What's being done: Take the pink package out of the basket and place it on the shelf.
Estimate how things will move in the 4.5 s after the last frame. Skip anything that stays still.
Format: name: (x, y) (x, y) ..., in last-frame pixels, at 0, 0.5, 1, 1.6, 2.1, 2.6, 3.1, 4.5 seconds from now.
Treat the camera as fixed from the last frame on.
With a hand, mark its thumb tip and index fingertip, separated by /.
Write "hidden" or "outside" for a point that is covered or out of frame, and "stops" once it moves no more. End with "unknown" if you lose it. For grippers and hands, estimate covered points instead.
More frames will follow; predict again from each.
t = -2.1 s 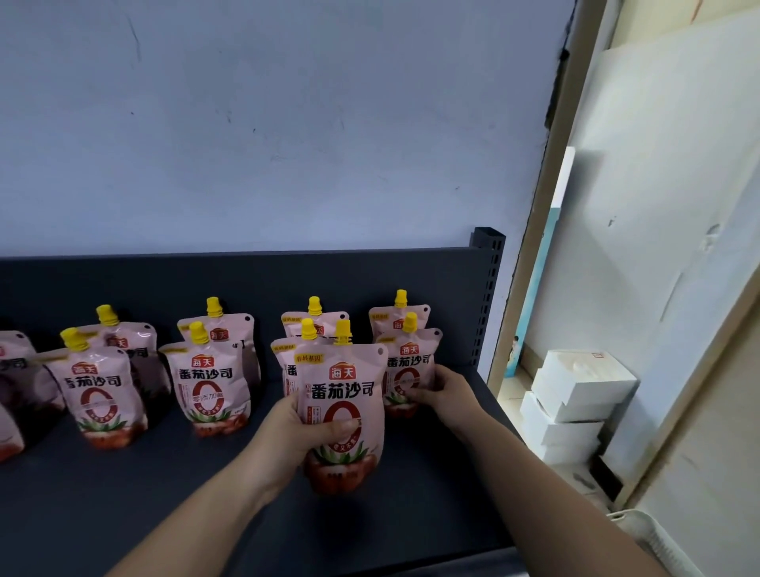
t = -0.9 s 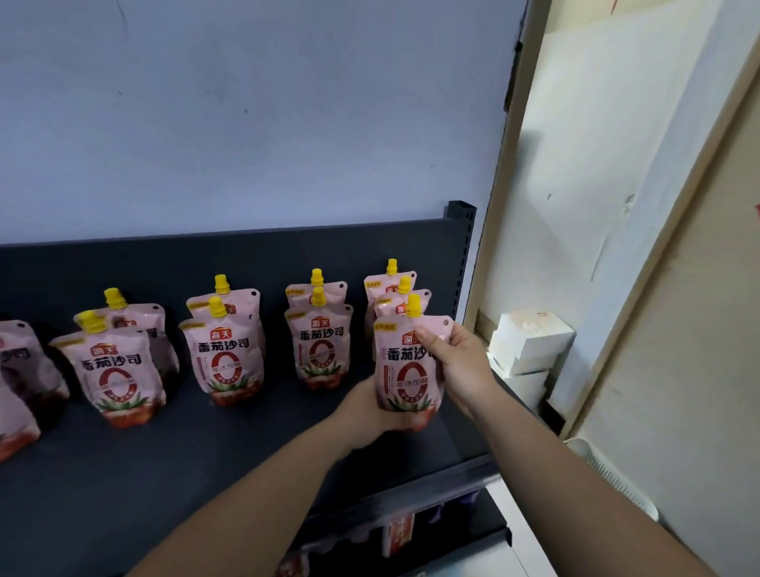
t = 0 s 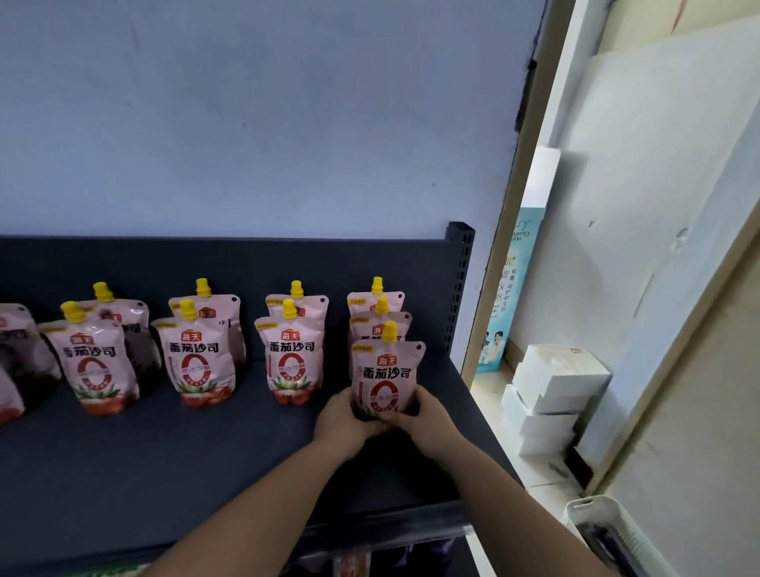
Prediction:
left hand: (392, 427)/(376, 395) (380, 438)/(357, 399) (225, 473)/(195, 421) unknown
right hand: (379, 416)/(390, 390) (392, 428)/(404, 392) (276, 477)/(280, 419) outside unknown

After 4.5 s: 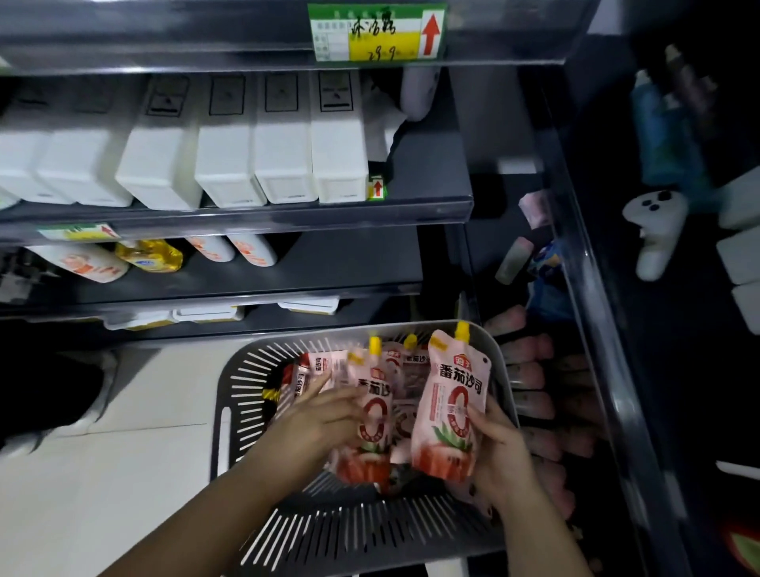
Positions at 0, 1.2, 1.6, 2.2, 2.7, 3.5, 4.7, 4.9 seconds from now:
pink ketchup pouch: (366, 416) (351, 400) (584, 355) hidden hidden hidden hidden hidden
pink ketchup pouch: (452, 407) (430, 424) outside hidden hidden hidden hidden hidden
left hand: (346, 446)/(359, 449) (366, 420)/(366, 390) (626, 439)/(639, 349) unknown
right hand: (460, 413)/(450, 386) (413, 438)/(423, 406) outside unknown

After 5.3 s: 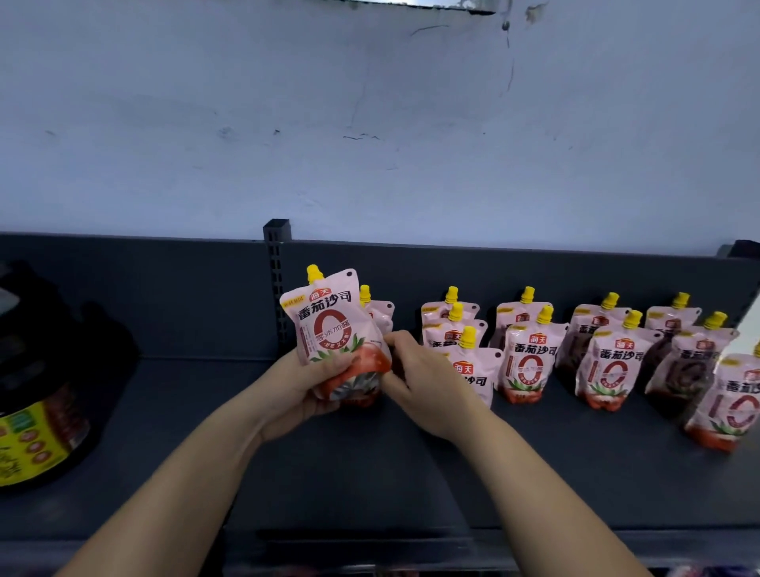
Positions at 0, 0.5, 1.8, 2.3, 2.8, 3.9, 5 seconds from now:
pink ketchup pouch: (335, 334) (330, 355) (357, 384) (359, 384) (357, 385) (361, 385) hidden
left hand: (354, 361)/(359, 343) (341, 405)/(349, 367) (351, 432)/(350, 387) (351, 434)/(349, 387) (349, 435)/(347, 390) (256, 513)/(220, 441) unknown
right hand: (374, 362)/(373, 344) (359, 412)/(353, 365) (378, 337)/(364, 350) (400, 393)/(401, 386) (421, 417)/(482, 386) (368, 472)/(382, 434) outside

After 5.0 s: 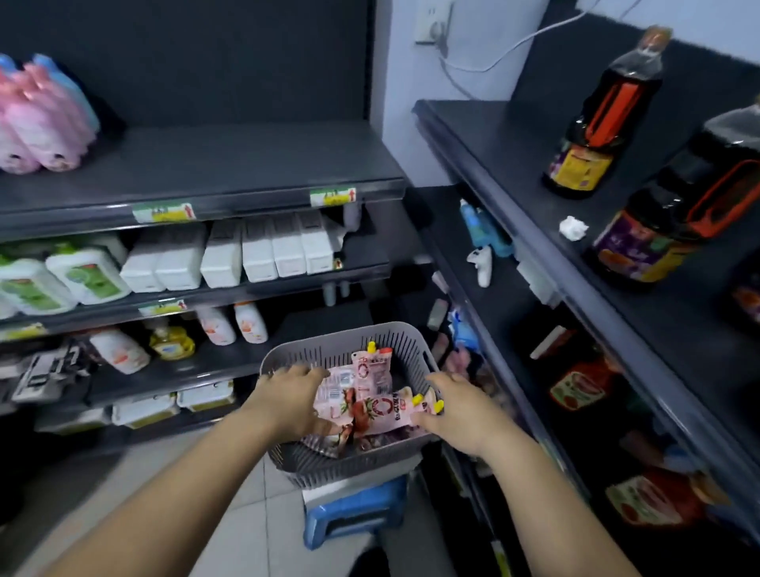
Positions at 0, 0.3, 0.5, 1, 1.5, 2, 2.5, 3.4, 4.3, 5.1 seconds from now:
pink ketchup pouch: (334, 394) (334, 394) (332, 389) (326, 398) (321, 372) (324, 389) (332, 403) (329, 335) outside hidden
pink ketchup pouch: (387, 413) (387, 413) (381, 404) (383, 412) (382, 405) (384, 411) (369, 406) (370, 349) outside hidden
left hand: (338, 429)/(326, 368) (340, 414)/(320, 378) (347, 405)/(324, 395) (318, 388)/(325, 401) (331, 358)/(330, 359) (336, 395)/(319, 400) (341, 410)/(332, 410) (348, 346)/(343, 341) outside unknown
right hand: (411, 413)/(425, 375) (381, 406)/(383, 387) (380, 421)/(385, 417) (374, 407)/(376, 411) (369, 403)/(372, 410) (370, 409)/(371, 411) (368, 400)/(371, 390) (355, 353)/(364, 345) outside unknown

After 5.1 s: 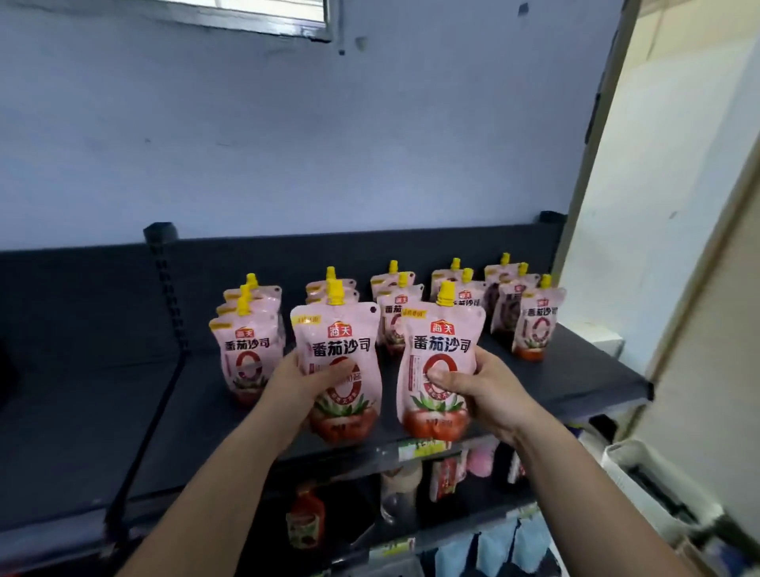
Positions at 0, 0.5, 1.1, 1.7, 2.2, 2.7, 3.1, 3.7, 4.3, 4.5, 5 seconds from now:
pink ketchup pouch: (340, 370) (429, 328) (429, 329) (424, 330) (426, 326) (429, 328) (435, 329) (418, 335) hidden hidden hidden
pink ketchup pouch: (438, 370) (470, 338) (471, 333) (477, 329) (475, 329) (476, 329) (476, 329) (476, 329) hidden hidden hidden
left hand: (353, 369)/(347, 347) (434, 342)/(432, 329) (426, 371)/(410, 342) (415, 371)/(404, 341) (417, 373)/(396, 343) (420, 369)/(391, 343) (422, 362)/(382, 328) (233, 481)/(204, 457) outside unknown
right hand: (427, 381)/(425, 358) (462, 351)/(461, 332) (469, 357)/(468, 333) (470, 350)/(478, 330) (478, 353)/(484, 335) (496, 367)/(500, 341) (487, 372)/(487, 352) (320, 446)/(330, 417) outside outside outside

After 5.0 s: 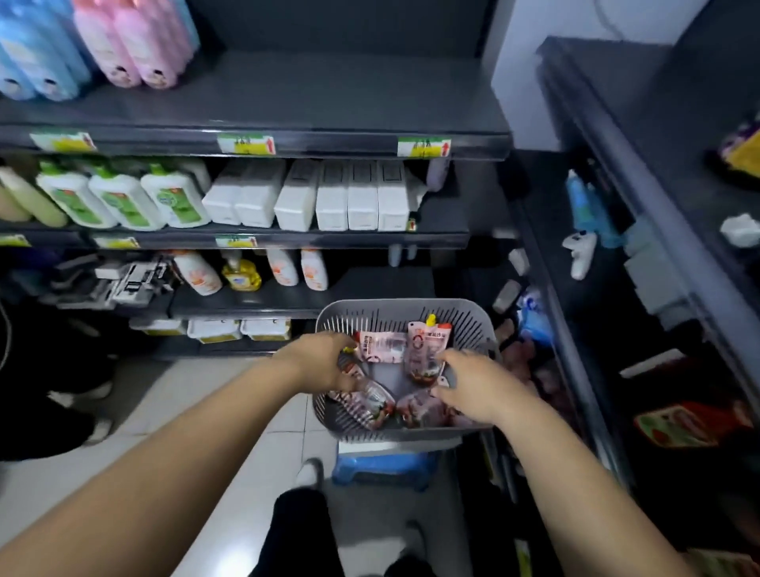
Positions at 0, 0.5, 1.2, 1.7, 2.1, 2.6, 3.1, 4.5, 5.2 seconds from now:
pink ketchup pouch: (366, 399) (362, 384) (368, 376) (385, 361) (381, 370) (376, 362) (392, 327) hidden hidden
pink ketchup pouch: (427, 350) (427, 350) (427, 350) (427, 350) (426, 347) (425, 363) (447, 343) hidden hidden
left hand: (364, 387)/(353, 343) (364, 383)/(363, 365) (362, 346)/(366, 337) (391, 342)/(397, 355) (388, 353)/(389, 360) (390, 352)/(385, 354) (402, 337)/(403, 328) unknown
right hand: (430, 388)/(437, 351) (371, 398)/(374, 394) (368, 384)/(373, 382) (385, 366)/(383, 365) (398, 348)/(437, 359) (424, 358)/(416, 358) (444, 336)/(445, 337) unknown

